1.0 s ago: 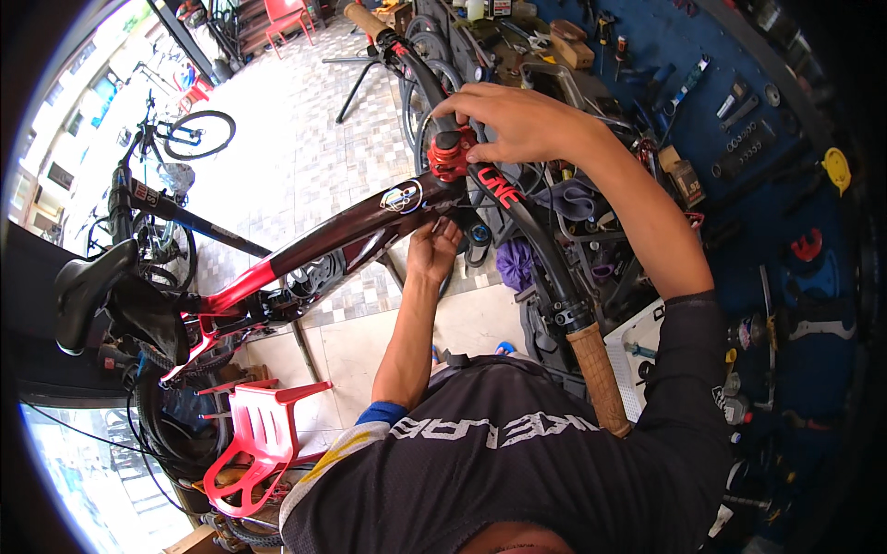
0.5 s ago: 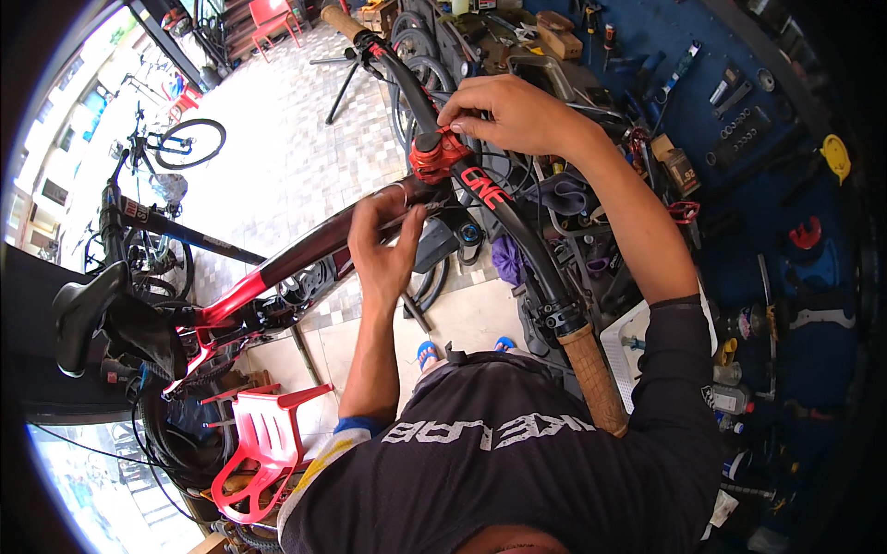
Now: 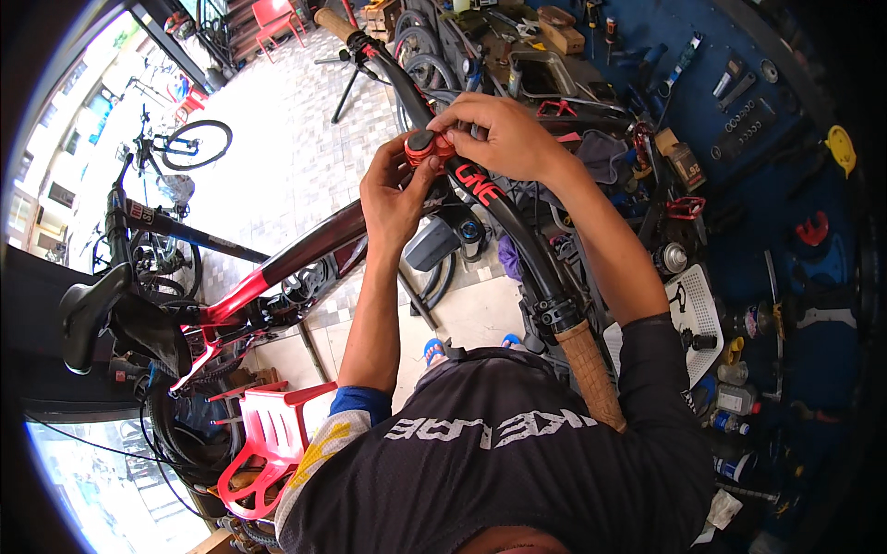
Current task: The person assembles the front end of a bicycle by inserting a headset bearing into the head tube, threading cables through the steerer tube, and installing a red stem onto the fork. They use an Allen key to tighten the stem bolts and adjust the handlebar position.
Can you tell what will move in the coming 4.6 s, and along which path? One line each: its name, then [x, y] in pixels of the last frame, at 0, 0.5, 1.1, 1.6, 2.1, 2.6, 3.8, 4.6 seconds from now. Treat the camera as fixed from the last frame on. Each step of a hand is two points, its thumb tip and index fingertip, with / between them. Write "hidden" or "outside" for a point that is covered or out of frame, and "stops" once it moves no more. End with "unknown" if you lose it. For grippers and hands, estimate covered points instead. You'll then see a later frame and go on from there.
left hand: [436, 159]/[419, 137] [434, 157]/[419, 139] [434, 158]/[418, 139] [434, 158]/[418, 139] [431, 160]/[418, 145] [432, 159]/[419, 146] [284, 149]/[335, 175] [458, 398]/[486, 359]
right hand: [456, 136]/[441, 129] [458, 146]/[447, 136] [458, 155]/[444, 143] [445, 137]/[429, 124] [426, 154]/[402, 146] [423, 157]/[406, 143] [750, 227]/[755, 210] [670, 351]/[668, 331]

